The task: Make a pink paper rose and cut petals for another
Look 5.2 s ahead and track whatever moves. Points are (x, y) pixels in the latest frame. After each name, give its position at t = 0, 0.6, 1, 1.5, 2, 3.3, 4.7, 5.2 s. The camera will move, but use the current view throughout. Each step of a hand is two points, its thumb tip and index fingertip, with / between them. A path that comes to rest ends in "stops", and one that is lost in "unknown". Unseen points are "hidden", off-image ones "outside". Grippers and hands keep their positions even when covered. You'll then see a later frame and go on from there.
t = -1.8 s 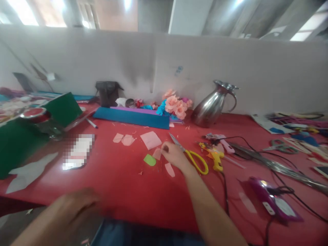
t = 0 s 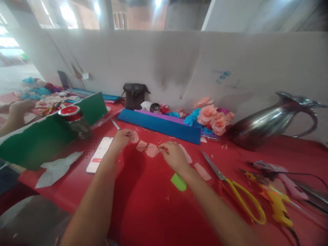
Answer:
folded pink paper sheet: (185, 154) (185, 154) (185, 154) (185, 154) (185, 154) (185, 154) (195, 156) (196, 163)
pink paper petal: (134, 137) (133, 134) (140, 145) (140, 145) (140, 146) (143, 149) stops
left hand: (135, 137)/(134, 135) (133, 132)/(134, 130) (136, 140)/(141, 137) (137, 142)/(144, 138) (137, 140)/(141, 138) (175, 171)/(177, 171) (196, 158)/(192, 152) (202, 171)/(198, 164)
right hand: (162, 149)/(158, 150) (154, 145)/(152, 148) (166, 144)/(164, 148) (169, 147)/(169, 150) (168, 148)/(166, 150) (219, 168)/(213, 166) (224, 162)/(211, 159) (208, 171)/(206, 164)

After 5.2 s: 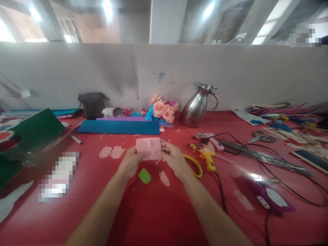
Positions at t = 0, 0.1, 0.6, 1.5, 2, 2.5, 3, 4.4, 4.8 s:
green petal template: (145, 176) (145, 176) (145, 176) (145, 176) (145, 176) (145, 179) (144, 157) (154, 147) (153, 147)
folded pink paper sheet: (149, 148) (150, 149) (151, 150) (150, 149) (136, 140) (144, 144) (147, 144) (156, 159) (156, 159)
left hand: (151, 153)/(151, 148) (152, 152)/(151, 149) (152, 153)/(153, 149) (151, 150)/(150, 150) (134, 141)/(133, 139) (143, 145)/(143, 142) (147, 148)/(147, 146) (155, 152)/(156, 148) (153, 151)/(153, 150)
right hand: (157, 151)/(157, 146) (158, 151)/(157, 147) (155, 152)/(155, 146) (154, 149)/(153, 152) (147, 170)/(145, 165) (147, 173)/(147, 174) (149, 159)/(148, 159) (157, 149)/(155, 149) (159, 147)/(162, 144)

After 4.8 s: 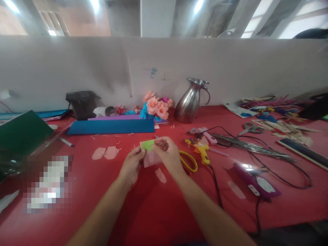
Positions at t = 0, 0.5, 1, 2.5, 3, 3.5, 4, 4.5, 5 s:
yellow and red scissors: (185, 158) (185, 158) (185, 158) (185, 158) (185, 158) (172, 154) (158, 143) (145, 157) (143, 158)
green petal template: (148, 145) (147, 146) (147, 147) (145, 147) (133, 142) (123, 139) (102, 136) (103, 135) (105, 135)
folded pink paper sheet: (152, 156) (151, 155) (150, 157) (150, 157) (141, 149) (134, 144) (116, 136) (118, 136) (121, 136)
left hand: (148, 149)/(149, 148) (146, 148)/(145, 147) (144, 146)/(145, 148) (146, 149)/(145, 147) (137, 143)/(137, 142) (128, 139)/(129, 139) (109, 136)/(107, 134) unknown
right hand: (154, 145)/(157, 141) (152, 147)/(154, 144) (151, 149)/(153, 144) (150, 149)/(153, 144) (161, 153)/(161, 147) (180, 162)/(173, 152) (157, 149)/(158, 136) (145, 167)/(143, 152) unknown

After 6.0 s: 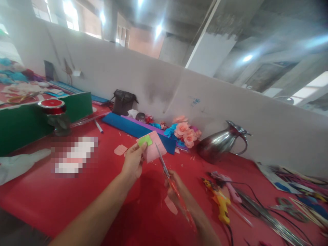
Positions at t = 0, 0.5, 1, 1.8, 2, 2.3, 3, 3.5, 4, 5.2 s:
yellow and red scissors: (172, 182) (171, 183) (170, 182) (171, 178) (171, 179) (172, 180) (177, 176) (202, 198) (202, 198) (181, 178)
green petal template: (145, 141) (145, 141) (145, 141) (153, 149) (153, 149) (155, 150) (157, 151) (169, 165) (169, 172) (149, 151)
folded pink paper sheet: (154, 148) (153, 148) (153, 147) (158, 158) (157, 159) (158, 161) (158, 163) (170, 178) (176, 186) (158, 154)
left hand: (148, 142)/(147, 144) (148, 142)/(148, 141) (149, 142)/(147, 143) (157, 150)/(156, 151) (157, 150)/(155, 152) (158, 152)/(156, 154) (159, 153)/(158, 153) (169, 169)/(168, 166) (173, 180)/(173, 177) (153, 152)/(151, 152)
right hand: (167, 186)/(164, 175) (163, 182)/(163, 176) (163, 182)/(164, 177) (164, 178)/(164, 175) (165, 177)/(165, 177) (166, 175)/(165, 176) (181, 183)/(179, 176) (173, 171)/(172, 172) (175, 176)/(175, 178) (184, 191)/(185, 179)

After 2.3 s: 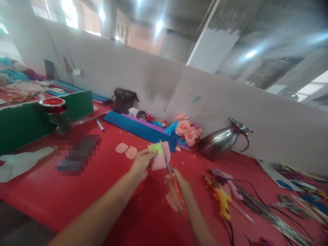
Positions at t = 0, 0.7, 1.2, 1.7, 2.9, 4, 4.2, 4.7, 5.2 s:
yellow and red scissors: (173, 177) (178, 173) (203, 195) (203, 195) (182, 175) (168, 177) stops
green petal template: (156, 148) (158, 149) (169, 162) (169, 169) (149, 149) (149, 148) (150, 148) (150, 149) (150, 151)
folded pink paper sheet: (159, 159) (159, 161) (171, 175) (177, 184) (159, 152) (158, 146) (158, 146) (157, 148) (155, 151)
left hand: (159, 150)/(157, 152) (160, 151)/(159, 151) (170, 166)/(169, 164) (174, 178)/(174, 174) (154, 150)/(152, 150) (152, 148)/(150, 147) (152, 148)/(150, 148) stops
right hand: (167, 173)/(166, 174) (182, 181)/(180, 174) (174, 169)/(173, 170) (176, 174)/(176, 175) (185, 188)/(186, 176) (167, 171)/(163, 170) (165, 174)/(162, 171) unknown

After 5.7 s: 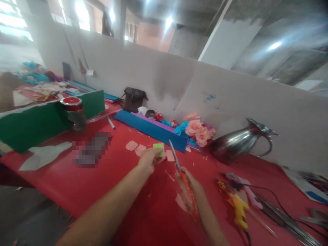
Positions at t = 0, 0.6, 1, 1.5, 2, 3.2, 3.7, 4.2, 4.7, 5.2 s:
yellow and red scissors: (182, 175) (189, 177) (181, 160) (181, 160) (181, 160) (192, 177) (182, 182) (202, 172) (196, 176) (198, 175)
green petal template: (159, 149) (178, 170) (180, 169) (177, 167) (173, 173) (167, 184) stops
folded pink paper sheet: (160, 156) (165, 159) (169, 160) (173, 162) (162, 154) (163, 159) (152, 144) (166, 152) (179, 171) (170, 153)
pink paper scrap: (187, 176) (187, 176) (187, 176) (187, 176) (187, 176) (187, 176) (167, 174) stops
left hand: (162, 149)/(160, 149) (181, 176)/(177, 176) (182, 170)/(178, 169) (178, 166)/(181, 158) (167, 153)/(166, 149) (163, 163)/(166, 154) (154, 145)/(150, 139) (168, 154)/(166, 150) (183, 173)/(181, 162) (174, 156)/(171, 156)
right hand: (177, 172)/(177, 170) (189, 171)/(188, 166) (183, 172)/(184, 174) (180, 172)/(184, 168) (177, 176)/(179, 176) (191, 183)/(195, 175) (185, 188)/(179, 178) (196, 175)/(196, 167) (185, 175)/(191, 168) (188, 173)/(192, 162)

